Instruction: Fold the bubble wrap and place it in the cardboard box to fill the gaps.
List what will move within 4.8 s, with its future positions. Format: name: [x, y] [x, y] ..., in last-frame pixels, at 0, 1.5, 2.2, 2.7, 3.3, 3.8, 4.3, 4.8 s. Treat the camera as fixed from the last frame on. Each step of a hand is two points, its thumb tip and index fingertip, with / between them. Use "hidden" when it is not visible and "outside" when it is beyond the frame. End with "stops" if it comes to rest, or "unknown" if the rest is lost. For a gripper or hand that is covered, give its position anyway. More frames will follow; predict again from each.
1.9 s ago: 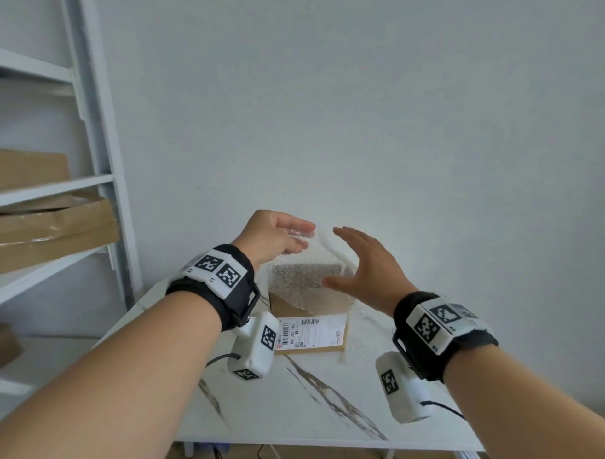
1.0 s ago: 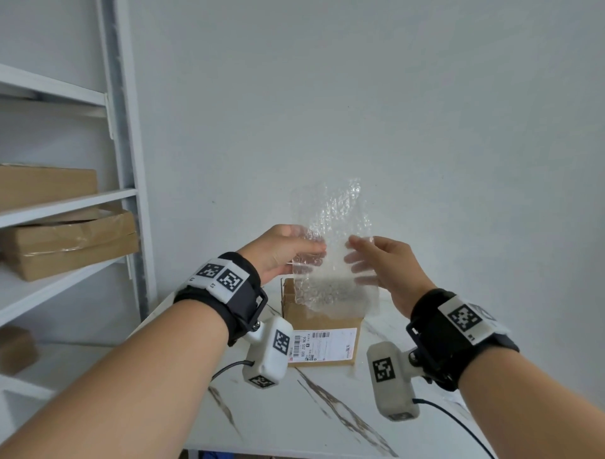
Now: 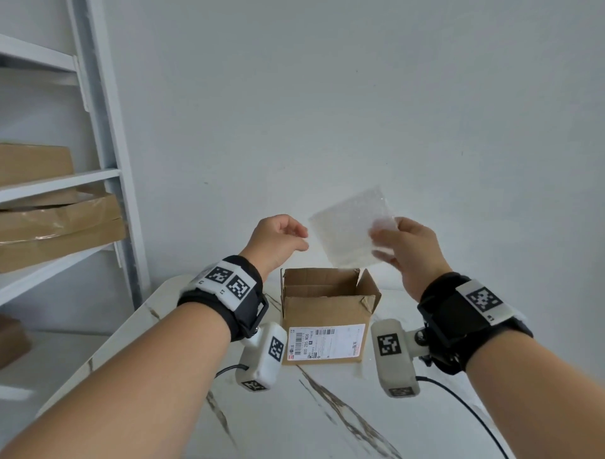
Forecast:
small cardboard box with shipping label: [326, 318] [331, 324] [329, 326] stops
clear bubble wrap sheet: [354, 228] [312, 315] [309, 318] [306, 324] [311, 324] [316, 320] stops
left hand: [306, 245]/[308, 236] [284, 315]/[315, 283] [285, 316]/[317, 281] [285, 315]/[317, 283] [286, 313]/[317, 283] [286, 315]/[317, 284] [288, 314]/[319, 282] [293, 312]/[323, 284]
right hand: [372, 234]/[373, 229] [325, 326]/[307, 305] [331, 317]/[328, 312] [323, 329]/[308, 304] [326, 326]/[306, 313] [344, 325]/[342, 324] [341, 313]/[349, 323] [333, 325]/[338, 328]

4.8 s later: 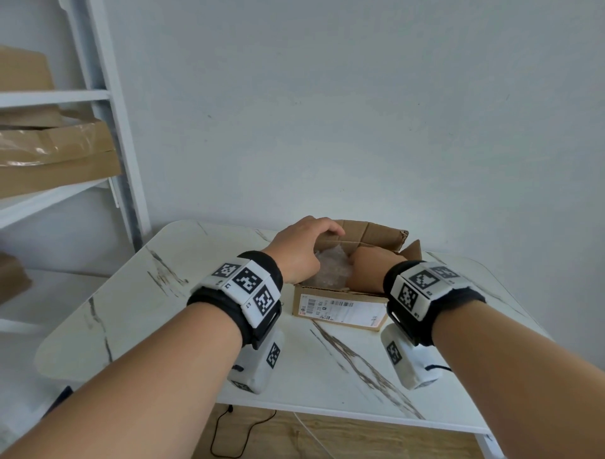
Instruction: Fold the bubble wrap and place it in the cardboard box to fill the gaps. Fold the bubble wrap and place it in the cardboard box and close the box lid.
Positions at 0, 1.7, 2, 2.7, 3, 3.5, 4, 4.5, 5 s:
clear bubble wrap sheet: [332, 268] [331, 270] [324, 270] [362, 266] stops
clear bubble wrap sheet: hidden hidden hidden hidden [406, 318] [406, 318] [438, 217] [354, 243] [353, 229]
left hand: [308, 262]/[343, 233] [304, 257]/[340, 231] [305, 258]/[339, 231] [306, 255]/[333, 224] [306, 251]/[332, 224] [305, 247]/[329, 223] [339, 191]/[333, 181] [324, 196]/[340, 175] [336, 231]/[335, 165]
right hand: [349, 278]/[355, 281] [347, 278]/[338, 281] [335, 281]/[329, 283] [368, 242]/[352, 252] [430, 243]/[414, 247] [396, 319]/[409, 300] [441, 206]/[440, 212] [361, 228]/[362, 194] [365, 225]/[377, 222]

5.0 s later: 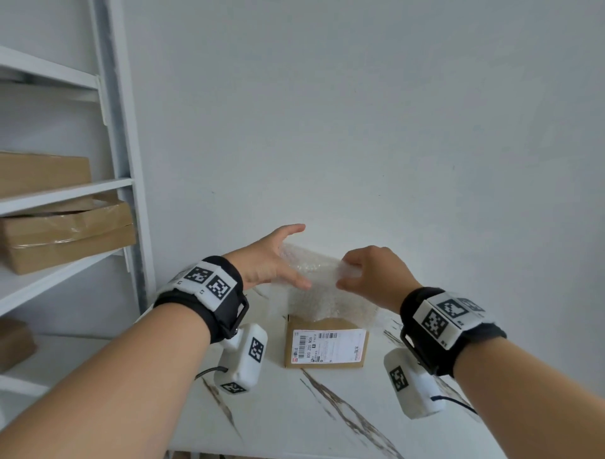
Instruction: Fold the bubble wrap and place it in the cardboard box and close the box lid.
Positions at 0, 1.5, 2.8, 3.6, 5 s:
small cardboard box with shipping label: [327, 329] [331, 322] [318, 341] [327, 340] [331, 348]
clear bubble wrap sheet: [324, 284] [371, 243] [341, 244] [327, 299] [333, 307]
left hand: [312, 287]/[311, 233] [319, 309]/[319, 319] [298, 313]/[299, 299] [290, 275]/[300, 260] [319, 330]/[318, 306]
right hand: [337, 280]/[346, 277] [384, 246]/[385, 243] [356, 251]/[351, 249] [352, 307]/[347, 316] [354, 321]/[342, 311]

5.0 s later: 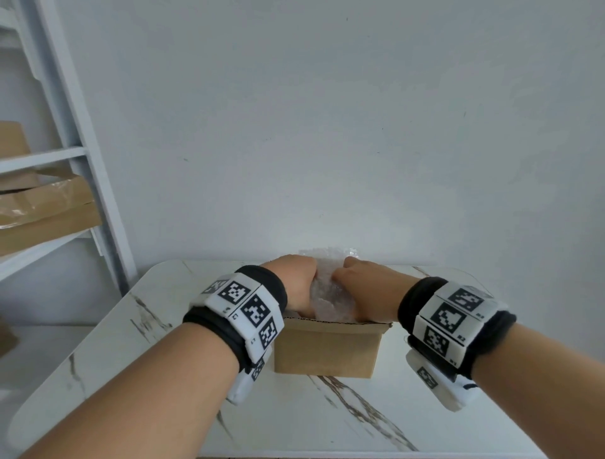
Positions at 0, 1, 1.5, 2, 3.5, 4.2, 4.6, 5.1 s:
clear bubble wrap sheet: [330, 286] [316, 315] [314, 313] [311, 312] [308, 317] [303, 313] [301, 307] [300, 305]
left hand: [315, 313]/[313, 284] [299, 291]/[302, 275] [290, 278]/[287, 289] [300, 284]/[290, 289] [293, 282]/[285, 290] [289, 283]/[283, 295] [285, 281]/[291, 292] [289, 284]/[290, 293]
right hand: [354, 299]/[340, 289] [352, 320]/[338, 309] [341, 328]/[334, 333] [336, 330]/[329, 350] [345, 326]/[335, 327] [333, 319]/[334, 323] [340, 293]/[319, 309] [337, 314]/[322, 315]

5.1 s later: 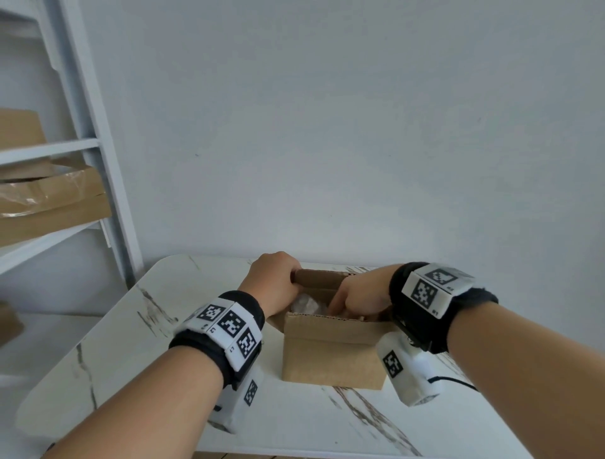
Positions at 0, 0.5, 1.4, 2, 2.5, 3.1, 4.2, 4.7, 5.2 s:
small cardboard box with shipping label: [337, 333] [341, 332] [341, 333] [339, 334] [339, 331] [338, 331] [332, 319] [330, 280] [330, 270]
clear bubble wrap sheet: [308, 305] [340, 311] [340, 311] [340, 311] [340, 311] [340, 311] hidden hidden hidden
left hand: [298, 283]/[298, 292] [285, 267]/[287, 274] [299, 305]/[312, 300] [311, 277]/[314, 294] [319, 303]/[310, 303] [317, 307]/[315, 267] [334, 324]/[320, 269] [329, 281]/[317, 240] [327, 270]/[316, 236]
right hand: [345, 315]/[329, 316] [365, 296]/[347, 278] [407, 269]/[404, 271] [355, 272]/[359, 303] [372, 309]/[369, 300] [367, 316]/[384, 291] [353, 287]/[353, 270] [349, 251]/[347, 251] [340, 247]/[344, 239]

